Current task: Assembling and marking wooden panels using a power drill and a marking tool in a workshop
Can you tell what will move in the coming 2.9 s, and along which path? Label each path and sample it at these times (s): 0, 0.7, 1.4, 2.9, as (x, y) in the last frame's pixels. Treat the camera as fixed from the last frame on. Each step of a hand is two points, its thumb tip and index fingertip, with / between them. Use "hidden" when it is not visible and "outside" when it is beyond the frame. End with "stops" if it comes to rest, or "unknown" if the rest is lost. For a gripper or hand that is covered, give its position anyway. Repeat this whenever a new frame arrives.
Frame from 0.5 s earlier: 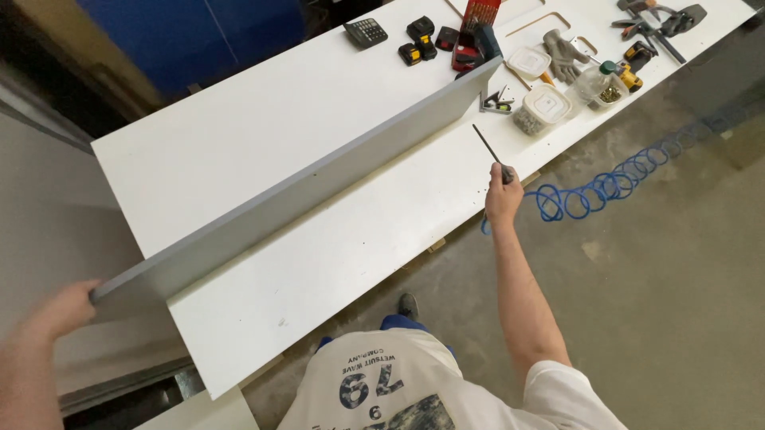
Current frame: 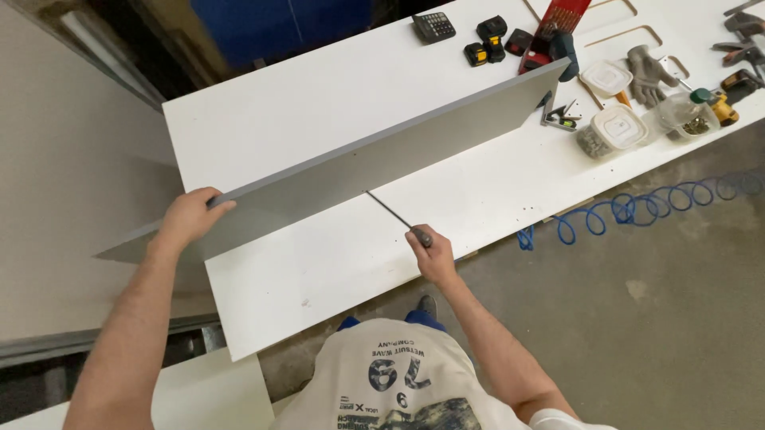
grey wooden panel: (347, 170) (352, 167) (368, 166) (336, 181)
air blow gun with blue coiled hose: (414, 231) (416, 224) (364, 276) (435, 251)
left hand: (232, 206)/(221, 201) (353, 156)/(341, 150) (308, 180)/(303, 171) (287, 187)/(283, 179)
right hand: (410, 230)/(413, 230) (407, 226)/(407, 228) (362, 279)/(366, 278) (438, 254)/(441, 249)

